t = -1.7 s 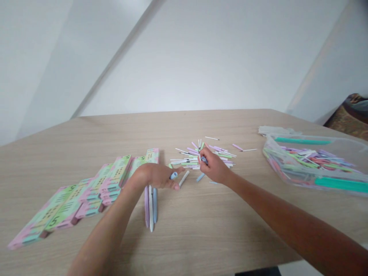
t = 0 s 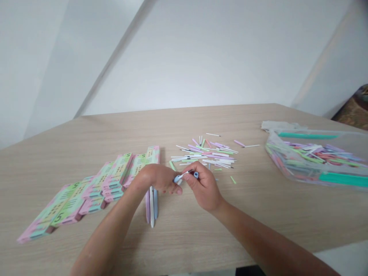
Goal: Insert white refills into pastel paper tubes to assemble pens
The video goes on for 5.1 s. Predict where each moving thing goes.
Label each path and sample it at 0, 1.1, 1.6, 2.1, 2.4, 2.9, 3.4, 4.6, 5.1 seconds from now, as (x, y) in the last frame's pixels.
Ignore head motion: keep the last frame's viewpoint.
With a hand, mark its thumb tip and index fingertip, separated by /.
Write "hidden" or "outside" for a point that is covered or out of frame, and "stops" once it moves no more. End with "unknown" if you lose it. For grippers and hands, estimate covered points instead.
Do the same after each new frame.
blue tapered pen barrel: (196, 175) (236, 163) (231, 164) (234, 159) (237, 150) (214, 159) (211, 162) (201, 172) (203, 171)
right hand: (186, 176)/(184, 176) (235, 164)/(232, 163) (232, 164)/(231, 163) (235, 161)/(231, 160) (237, 152)/(231, 150) (205, 162)/(204, 163) (204, 163)/(201, 165) (194, 174)/(193, 161) (197, 170)/(193, 166)

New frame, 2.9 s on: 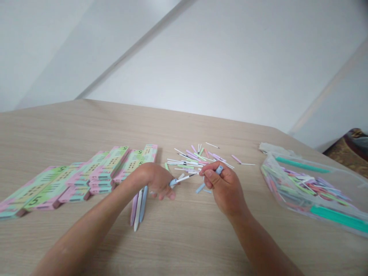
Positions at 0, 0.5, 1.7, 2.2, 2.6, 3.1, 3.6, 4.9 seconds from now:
blue tapered pen barrel: (219, 170) (216, 173) (206, 180) (207, 180) (209, 180) (205, 181) (201, 184) (213, 179)
left hand: (164, 197)/(177, 195) (169, 201)/(173, 200) (169, 201)/(170, 202) (168, 202)/(169, 204) (169, 202)/(169, 206) (168, 204)/(172, 205) (170, 204)/(170, 206) (171, 205)/(165, 209)
right hand: (206, 171)/(204, 172) (205, 172)/(201, 174) (193, 181)/(193, 168) (197, 178)/(192, 173) (201, 178)/(193, 174) (194, 180)/(187, 177) (190, 186)/(182, 180) (213, 182)/(206, 177)

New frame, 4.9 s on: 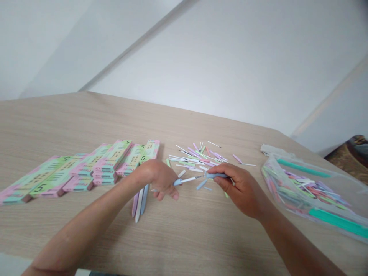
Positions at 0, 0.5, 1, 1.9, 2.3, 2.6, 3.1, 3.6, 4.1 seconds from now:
blue pen upper barrel: (178, 182) (178, 183) (178, 185) (179, 187) stops
blue tapered pen barrel: (216, 176) (212, 176) (204, 181) (190, 184) (194, 184) stops
left hand: (173, 199)/(167, 203) (173, 198)/(169, 201) (172, 200)/(170, 202) (180, 205)/(165, 207) (178, 205)/(168, 207) (178, 206)/(165, 208) (177, 205)/(168, 206) (180, 206)/(165, 208) (180, 207)/(170, 207)
right hand: (216, 179)/(208, 174) (213, 178)/(204, 174) (214, 183)/(200, 180) (197, 188)/(189, 187) (197, 191)/(190, 181) (196, 189)/(194, 187) (195, 190)/(197, 183) (197, 189)/(199, 185) (198, 195)/(196, 182)

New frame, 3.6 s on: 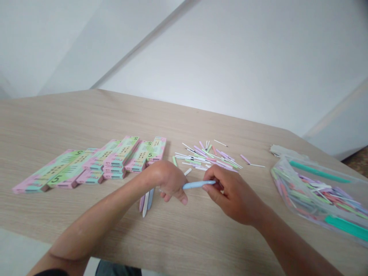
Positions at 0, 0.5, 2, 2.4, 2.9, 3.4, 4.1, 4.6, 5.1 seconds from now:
blue pen upper barrel: (187, 186) (187, 188) (212, 160) (219, 159) (223, 160) (224, 161) (219, 165) (169, 184) (153, 190)
blue tapered pen barrel: (202, 183) (203, 184) (213, 180) (220, 178) (225, 182) (226, 183) (221, 187) (169, 200) (149, 199)
left hand: (186, 204)/(172, 205) (187, 205)/(176, 204) (186, 195)/(195, 176) (182, 199)/(196, 187) (183, 199)/(196, 197) (183, 200)/(195, 199) (181, 188)/(187, 179) unknown
right hand: (205, 188)/(207, 184) (205, 194)/(203, 181) (210, 171)/(208, 166) (220, 162)/(223, 147) (223, 165)/(226, 150) (224, 166)/(226, 152) (223, 163)/(217, 164) (167, 170)/(168, 171) (153, 180)/(152, 172)

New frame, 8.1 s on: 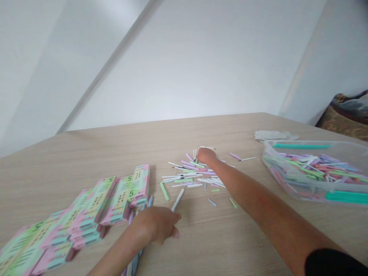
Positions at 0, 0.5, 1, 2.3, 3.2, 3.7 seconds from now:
green pen barrel: (197, 157) (199, 154) (199, 187) hidden (169, 209) (166, 206)
white pen refill: (248, 159) (248, 159) (248, 159) (248, 159) (248, 159) (244, 152)
right hand: (196, 156)/(199, 153) (195, 152)/(196, 152) (201, 188)/(202, 184) (221, 187)/(220, 188) (237, 162)/(234, 165) (243, 156)/(239, 155)

